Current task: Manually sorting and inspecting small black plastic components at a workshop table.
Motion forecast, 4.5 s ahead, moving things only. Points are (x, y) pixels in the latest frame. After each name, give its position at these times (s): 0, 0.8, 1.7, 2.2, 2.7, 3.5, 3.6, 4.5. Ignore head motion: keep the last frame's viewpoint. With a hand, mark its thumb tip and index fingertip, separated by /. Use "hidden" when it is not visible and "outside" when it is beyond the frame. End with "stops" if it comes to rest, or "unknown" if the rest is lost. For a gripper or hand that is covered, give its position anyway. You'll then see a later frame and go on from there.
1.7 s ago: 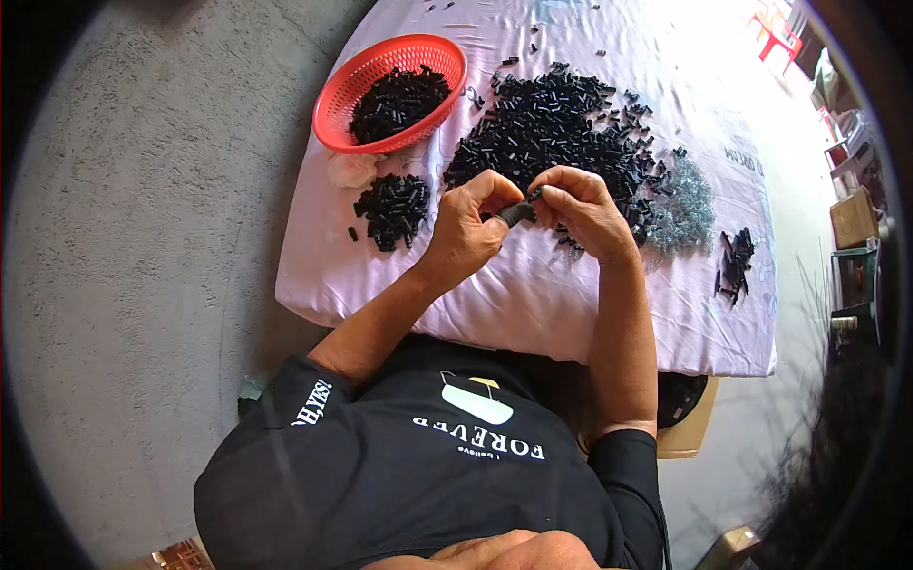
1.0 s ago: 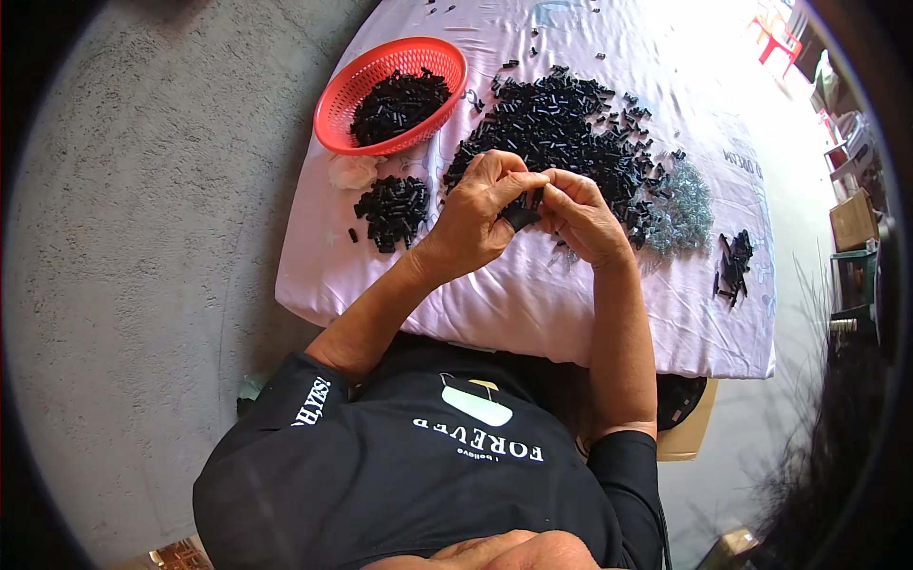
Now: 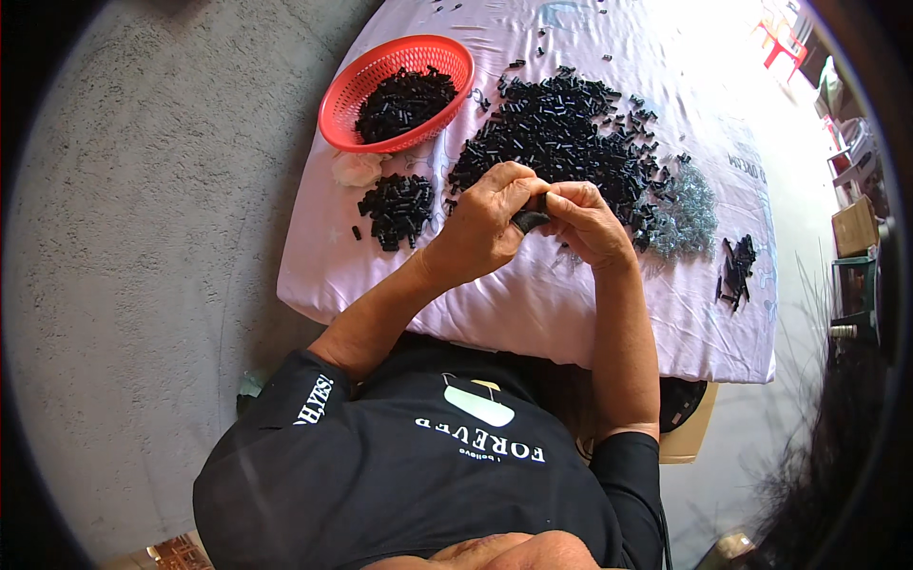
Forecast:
small black plastic clip: (539, 202) (512, 217) hidden hidden hidden hidden hidden hidden
left hand: (533, 214)/(546, 189) (494, 232)/(512, 207) (393, 248)/(402, 218) (388, 250)/(388, 232) (385, 260)/(392, 242) (390, 263)/(400, 247) (390, 266)/(400, 249) (580, 195)/(593, 189)
right hand: (551, 197)/(532, 198) (537, 212)/(526, 223) (618, 180)/(568, 177) (641, 165)/(585, 156) (653, 169)/(593, 159) (686, 167)/(647, 158) (686, 166)/(648, 156) (682, 168)/(650, 141)

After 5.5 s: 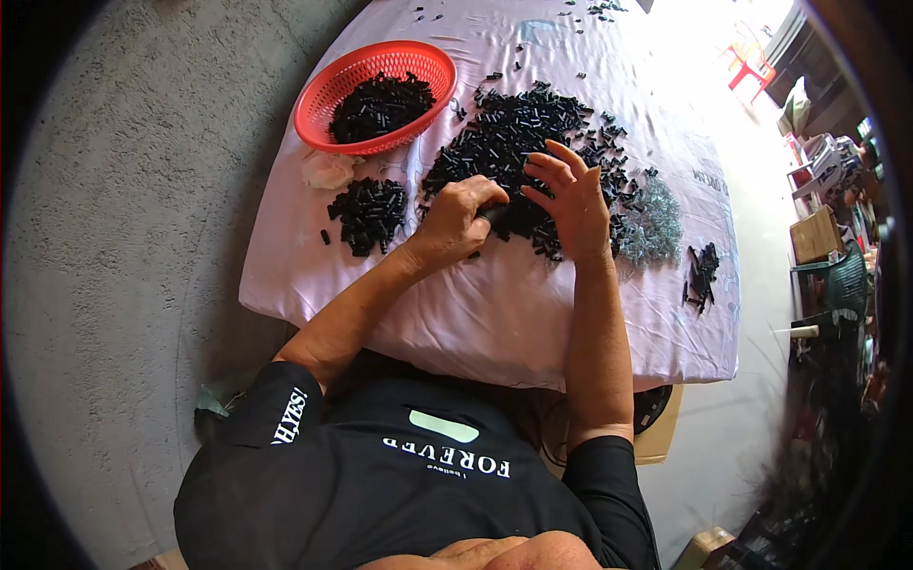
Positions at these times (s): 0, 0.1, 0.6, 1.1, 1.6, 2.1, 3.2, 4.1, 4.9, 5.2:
small black plastic piece: (505, 205) (497, 205) (509, 208) (569, 169) (555, 178) (531, 196) (536, 188) (541, 184) (538, 188) (534, 191)
left hand: (483, 218)/(503, 202) (473, 219)/(496, 198) (488, 217)/(506, 191) (516, 266)/(531, 259) (509, 245)/(521, 234) (498, 209)/(514, 193) (479, 223)/(501, 211) (494, 212)/(509, 200) (495, 204)/(506, 195) (498, 212)/(505, 199)
right hand: (598, 165)/(552, 144) (577, 165)/(549, 151) (518, 208)/(516, 201) (578, 168)/(569, 164) (565, 177)/(554, 170) (539, 197)/(530, 187) (547, 189)/(539, 180) (549, 186)/(542, 176) (546, 188)/(539, 178) (542, 190)/(534, 182)

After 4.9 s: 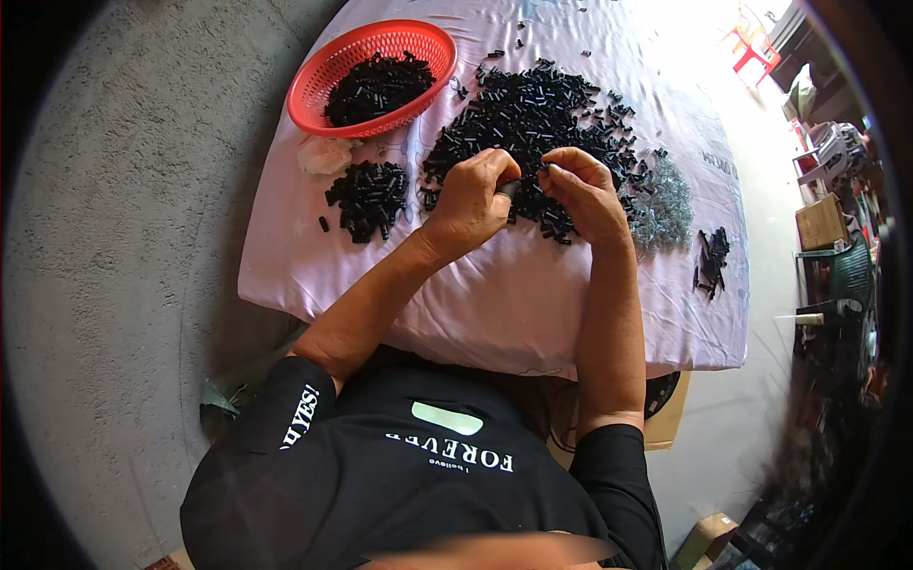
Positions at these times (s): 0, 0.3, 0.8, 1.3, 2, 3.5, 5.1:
small black plastic piece: (545, 168) (541, 172) (535, 174) (535, 175) (534, 176) (532, 183) (527, 187)

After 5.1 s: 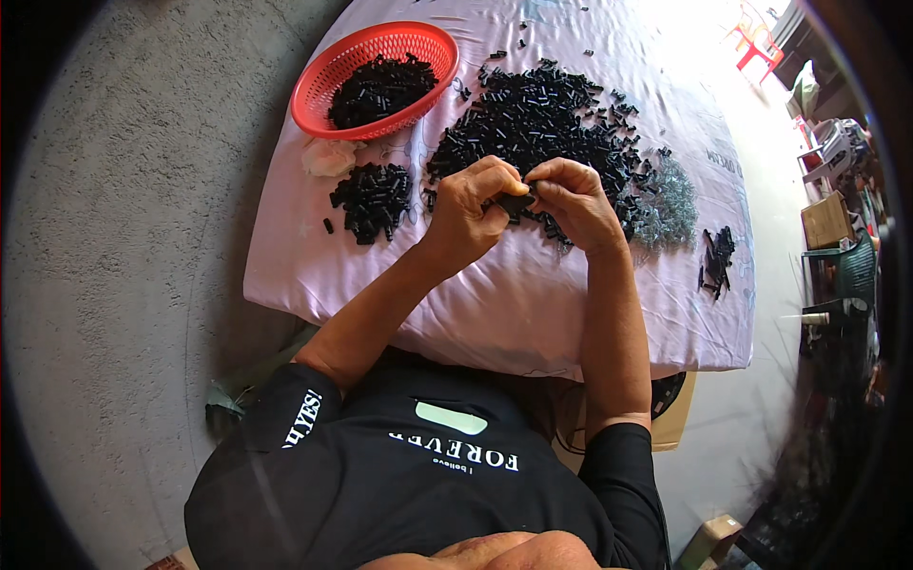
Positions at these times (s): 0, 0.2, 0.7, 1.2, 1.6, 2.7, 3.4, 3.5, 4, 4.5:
small black plastic piece: hidden hidden hidden hidden hidden hidden (518, 189) (528, 185) (538, 184) (573, 160)
left hand: (503, 204)/(520, 192) (520, 201)/(521, 182) (516, 207)/(540, 181) (518, 209)/(536, 189) (511, 203)/(522, 184) (430, 207)/(443, 193) (489, 204)/(514, 181) (493, 203)/(519, 178) (510, 210)/(530, 187) (544, 259)/(559, 257)
right hand: (540, 184)/(531, 175) (544, 182)/(534, 173) (546, 187)/(539, 167) (544, 193)/(537, 173) (545, 188)/(533, 169) (572, 162)/(558, 153) (551, 168)/(544, 161) (541, 178)/(536, 168) (547, 183)/(546, 174) (581, 162)/(580, 153)

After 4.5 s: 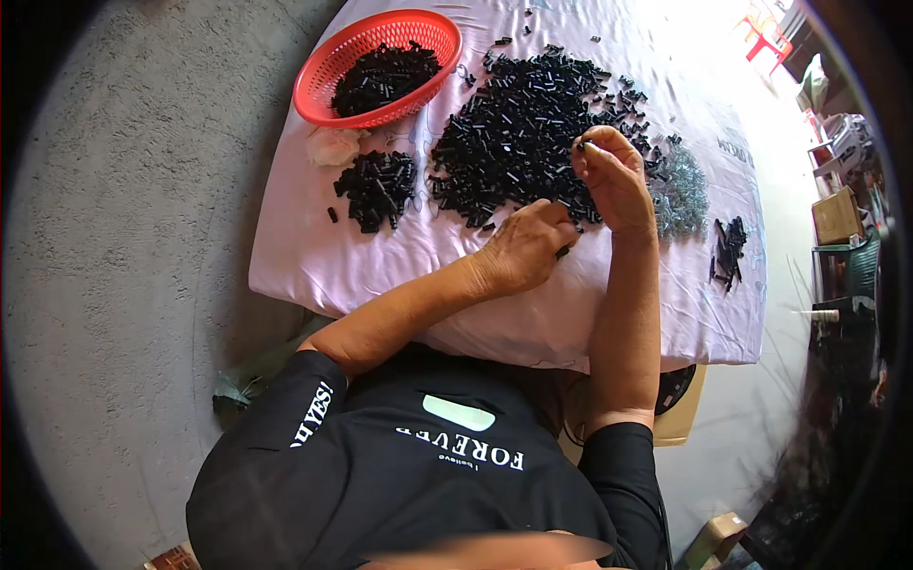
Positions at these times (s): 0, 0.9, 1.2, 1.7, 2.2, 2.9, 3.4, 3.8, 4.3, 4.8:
small black plastic piece: (581, 145) (547, 169) (541, 176) (550, 164) (542, 170) (535, 176) (532, 183) (528, 184) (521, 187) (527, 192)
small black plastic piece: hidden hidden hidden hidden (494, 216) (503, 200) (519, 189) (516, 189) (514, 187) hidden
left hand: (552, 247)/(568, 245) (520, 187)/(531, 171) (515, 186)/(526, 173) (473, 224)/(487, 215) (477, 229)/(492, 216) (496, 212)/(499, 197) (515, 204)/(515, 192) (514, 203)/(512, 193) (506, 203)/(510, 196) (522, 209)/(513, 187)
right hand: (589, 147)/(587, 138) (557, 168)/(550, 159) (548, 175)/(543, 168) (560, 165)/(554, 157) (550, 169)/(547, 163) (544, 177)/(540, 170) (541, 181)/(538, 177) (536, 184)/(533, 180) (529, 186)/(525, 181) (537, 185)/(529, 178)

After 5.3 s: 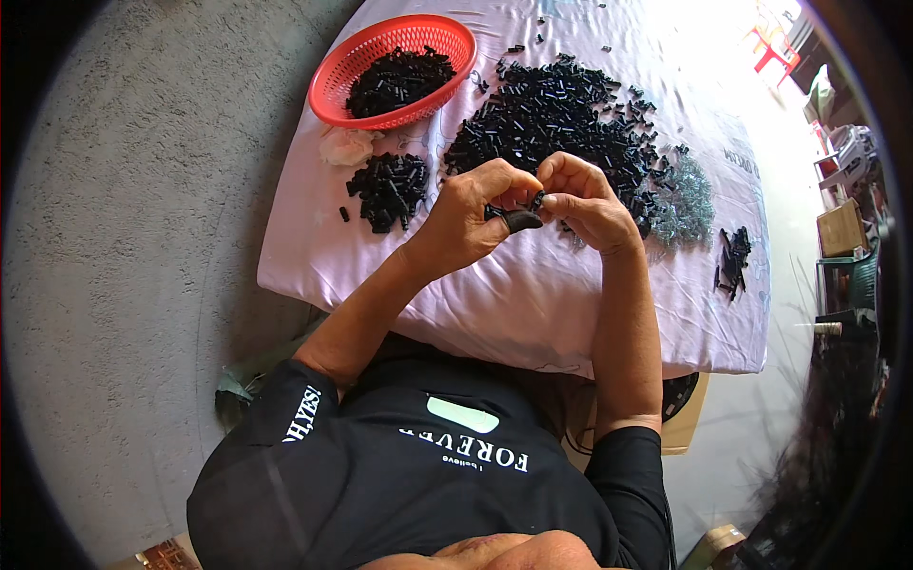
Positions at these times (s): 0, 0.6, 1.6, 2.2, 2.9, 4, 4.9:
small black plastic piece: hidden hidden hidden hidden (580, 235) (556, 166) (589, 147)
left hand: (535, 222)/(537, 190) (511, 216)/(540, 200) (376, 193)/(382, 167) (534, 233)/(555, 229) (561, 236)/(571, 225) (539, 172)/(554, 156) (544, 235)/(567, 226)
right hand: (548, 199)/(541, 180) (544, 208)/(536, 185) (563, 183)/(552, 162) (593, 161)/(582, 144) (652, 147)/(630, 134) (565, 166)/(563, 156) (600, 148)/(594, 140)

